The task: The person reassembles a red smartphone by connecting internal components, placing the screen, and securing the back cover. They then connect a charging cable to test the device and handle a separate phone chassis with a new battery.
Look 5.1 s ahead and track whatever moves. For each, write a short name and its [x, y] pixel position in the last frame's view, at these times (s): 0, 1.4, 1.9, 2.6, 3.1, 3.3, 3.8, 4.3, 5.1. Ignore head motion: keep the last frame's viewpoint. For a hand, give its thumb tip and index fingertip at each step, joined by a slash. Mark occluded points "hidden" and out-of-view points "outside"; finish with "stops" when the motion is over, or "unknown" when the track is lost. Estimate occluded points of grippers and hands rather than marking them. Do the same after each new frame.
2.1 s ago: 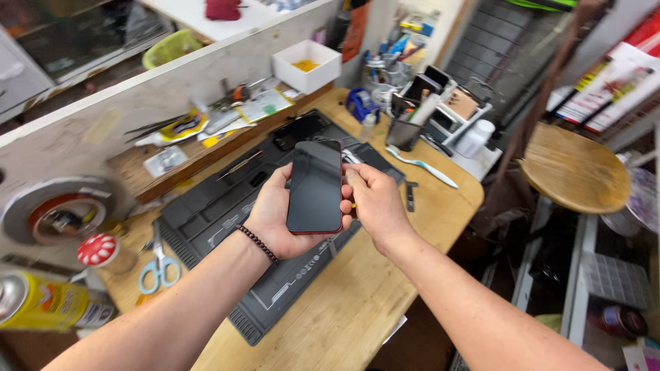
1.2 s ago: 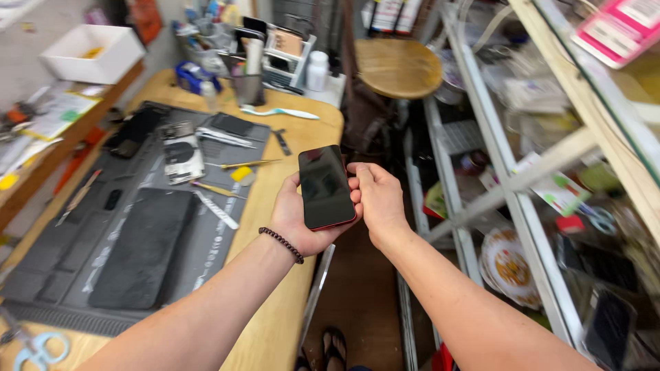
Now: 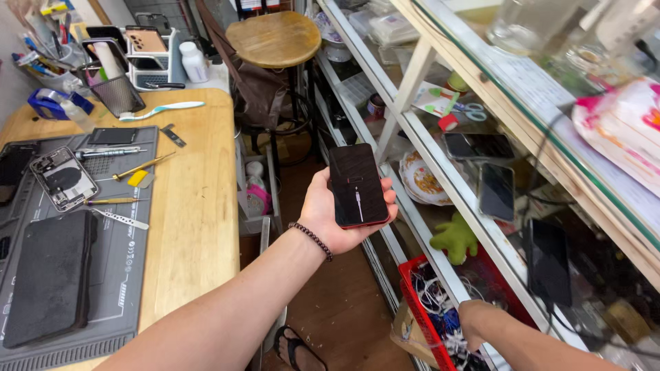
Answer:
red smartphone: [358, 185] [286, 125] [219, 136] outside outside outside outside outside outside
lilac charging cable: hidden [374, 211] [297, 210] [164, 60] [151, 73] [142, 86] [139, 110] [136, 114] [150, 113]
left hand: [333, 168]/[376, 170] [266, 105]/[307, 112] [187, 106]/[238, 121] outside outside outside outside outside outside
right hand: [475, 346]/[479, 327] [452, 255]/[455, 260] [199, 111]/[198, 143] [67, 33]/[64, 54] [91, 60]/[89, 81] [72, 76]/[75, 89] [27, 85]/[33, 94] [20, 86]/[24, 96] [22, 95]/[39, 104]

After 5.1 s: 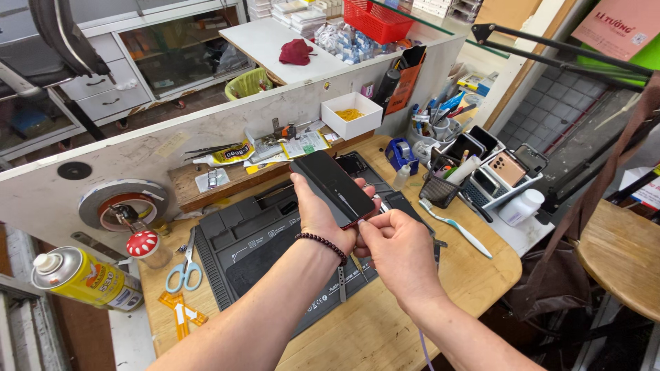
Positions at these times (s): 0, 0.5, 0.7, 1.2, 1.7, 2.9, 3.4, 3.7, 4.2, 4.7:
red smartphone: [333, 189] [333, 212] [327, 218] [322, 222] [316, 222] [314, 219] [310, 224] [308, 235] [304, 234] [308, 244]
lilac charging cable: [424, 345] [375, 316] [368, 317] [362, 317] [349, 323] [345, 318] [343, 324] [339, 325] [333, 323] [336, 333]
left hand: [289, 175]/[345, 173] [300, 188]/[337, 193] [299, 205]/[312, 198] [296, 225]/[299, 206] [317, 208]/[320, 212] [316, 213]/[326, 212] [315, 218]/[319, 220] [314, 228]/[314, 228] [298, 224]/[304, 227] [290, 229]/[295, 234]
right hand: [363, 223]/[364, 234] [350, 208]/[339, 210] [344, 213]/[333, 214] [345, 216]/[330, 213] [325, 221]/[311, 207] [322, 222]/[307, 202] [320, 226]/[304, 209] [317, 235]/[302, 218] [318, 232]/[304, 222] [323, 248]/[321, 238]

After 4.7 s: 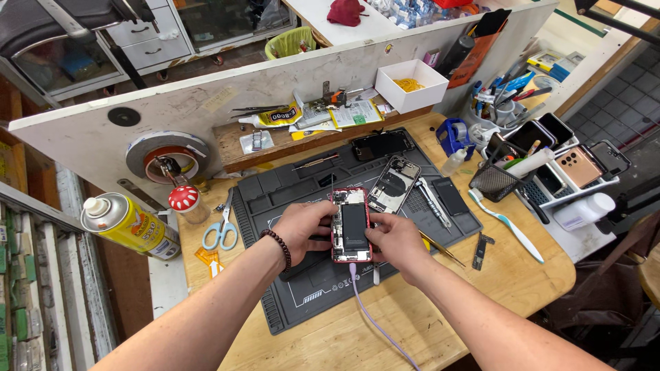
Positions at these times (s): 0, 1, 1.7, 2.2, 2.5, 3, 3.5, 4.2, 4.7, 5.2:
lilac charging cable: [371, 321] [363, 312] [362, 308] [352, 308] [355, 302] [355, 298] [356, 300] [362, 314] stops
right hand: [365, 231]/[362, 219] [341, 231]/[359, 210] [341, 228]/[359, 211] [337, 228]/[353, 207] [338, 225]/[353, 210] [342, 224]/[356, 210] [339, 223]/[355, 205] [343, 227]/[367, 194] [337, 225]/[363, 189] [339, 228]/[360, 192]

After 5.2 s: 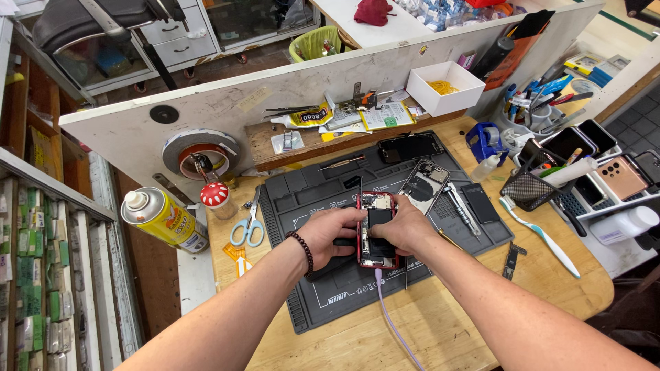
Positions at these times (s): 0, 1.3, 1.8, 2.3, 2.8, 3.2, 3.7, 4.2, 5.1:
lilac charging cable: [390, 324] [391, 324] [391, 323] [385, 306] [388, 317] [390, 318] [390, 318] [392, 319] [389, 312]
left hand: [363, 211]/[365, 216] [363, 212]/[365, 217] [363, 212]/[365, 218] [362, 207]/[364, 213] [360, 211]/[364, 215] [361, 210]/[365, 215] [362, 210]/[365, 215] [363, 210]/[366, 215] [382, 213]/[370, 216]
right hand: [368, 233]/[389, 197] [366, 237]/[388, 198] [365, 235]/[387, 199] [365, 227]/[389, 195] [362, 234]/[379, 206] [365, 232]/[374, 208] [363, 230]/[383, 207] [364, 238]/[376, 208] [396, 207]/[385, 220]

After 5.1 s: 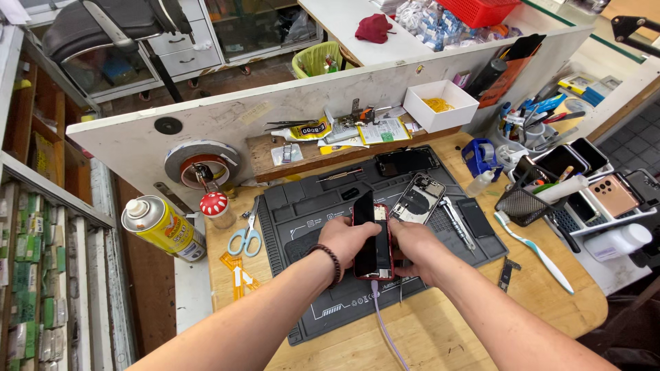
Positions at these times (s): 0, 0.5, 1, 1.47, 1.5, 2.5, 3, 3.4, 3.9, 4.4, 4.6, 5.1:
red smartphone: [372, 238] [373, 238] [375, 233] [383, 218] [383, 217] [386, 213] [383, 218] [382, 217] [381, 216] stops
lilac charging cable: [383, 328] [383, 330] [397, 331] [434, 326] [435, 325] [468, 351] [474, 359] stops
left hand: [377, 228]/[366, 230] [380, 228]/[366, 230] [365, 215]/[349, 217] [352, 202]/[368, 196] [353, 201]/[369, 195] [350, 186]/[368, 190] [355, 196]/[366, 195] [354, 196]/[368, 196] [339, 190]/[367, 197] [351, 196]/[363, 198] [347, 194]/[363, 196] [337, 193]/[362, 198]
right hand: [391, 222]/[381, 234] [401, 221]/[390, 235] [386, 232]/[374, 231] [404, 218]/[397, 191] [405, 218]/[398, 190] [377, 258]/[403, 201] [379, 262]/[403, 201] [380, 261]/[403, 201] [379, 260]/[403, 201] [376, 263]/[400, 204] stops

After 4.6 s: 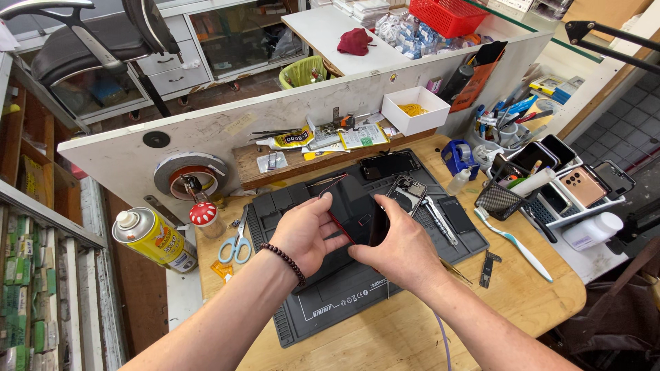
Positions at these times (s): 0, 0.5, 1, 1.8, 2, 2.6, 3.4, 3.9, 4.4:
red smartphone: [354, 212] [353, 212] [351, 215] [375, 204] [384, 198] [389, 197] [551, 242] [548, 269] [529, 256]
lilac charging cable: [444, 338] [445, 338] [441, 338] [422, 305] [428, 301] [435, 301] outside outside [583, 354]
left hand: [326, 194]/[342, 195] [317, 193]/[341, 197] [315, 193]/[340, 198] [349, 179]/[346, 171] [344, 171]/[346, 165] [339, 169]/[346, 164] [384, 204]/[393, 200] [409, 208]/[415, 207] [392, 206]/[398, 207]
right hand: [354, 252]/[375, 200] [352, 252]/[374, 203] [351, 255]/[374, 206] [393, 210]/[360, 209] [412, 199]/[356, 203] [423, 193]/[354, 202] [528, 264]/[579, 246] [542, 297]/[577, 265] [523, 286]/[553, 241]

